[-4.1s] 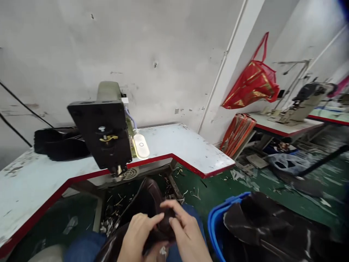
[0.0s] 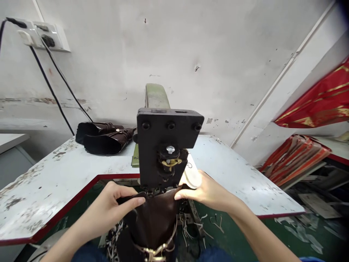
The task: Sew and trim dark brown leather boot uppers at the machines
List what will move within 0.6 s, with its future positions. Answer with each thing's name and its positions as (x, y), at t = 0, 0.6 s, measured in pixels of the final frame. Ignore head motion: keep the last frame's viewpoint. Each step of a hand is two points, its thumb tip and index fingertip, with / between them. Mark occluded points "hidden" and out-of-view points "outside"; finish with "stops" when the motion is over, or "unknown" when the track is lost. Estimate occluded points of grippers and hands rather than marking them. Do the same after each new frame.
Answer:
dark brown leather boot upper: (154, 224) (145, 230)
left hand: (144, 199)/(138, 213) (156, 206)/(148, 212)
right hand: (174, 193)/(179, 190) (152, 202)/(155, 187)

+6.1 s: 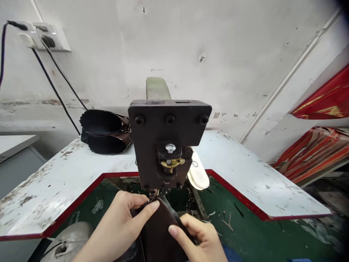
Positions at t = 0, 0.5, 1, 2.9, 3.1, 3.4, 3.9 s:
dark brown leather boot upper: (161, 234) (171, 230) (160, 236) (168, 225) (161, 228) (149, 230) (145, 233)
left hand: (157, 202)/(151, 217) (156, 204)/(148, 225) (153, 212)/(147, 215) (151, 203)/(151, 206) (150, 199)/(149, 207) (134, 200)/(130, 215) (156, 203)/(151, 213)
right hand: (168, 224)/(176, 242) (172, 198)/(183, 206) (145, 203)/(148, 186) unknown

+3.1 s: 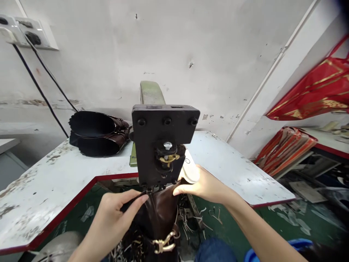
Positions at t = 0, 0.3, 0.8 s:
dark brown leather boot upper: (158, 222) (147, 225) (144, 228)
left hand: (147, 197)/(146, 205) (132, 198)/(128, 214) (153, 200)/(148, 209)
right hand: (173, 191)/(177, 186) (165, 194)/(168, 189) (156, 201)/(158, 194)

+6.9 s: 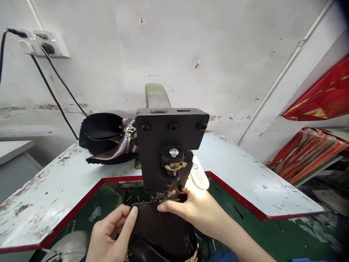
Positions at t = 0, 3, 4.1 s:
dark brown leather boot upper: (161, 233) (147, 244) (157, 252)
right hand: (161, 205)/(164, 200) (152, 211)/(154, 191) (158, 204)/(162, 214)

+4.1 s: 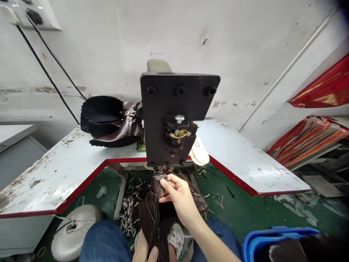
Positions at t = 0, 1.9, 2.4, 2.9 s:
right hand: (160, 179)/(163, 188) outside outside outside

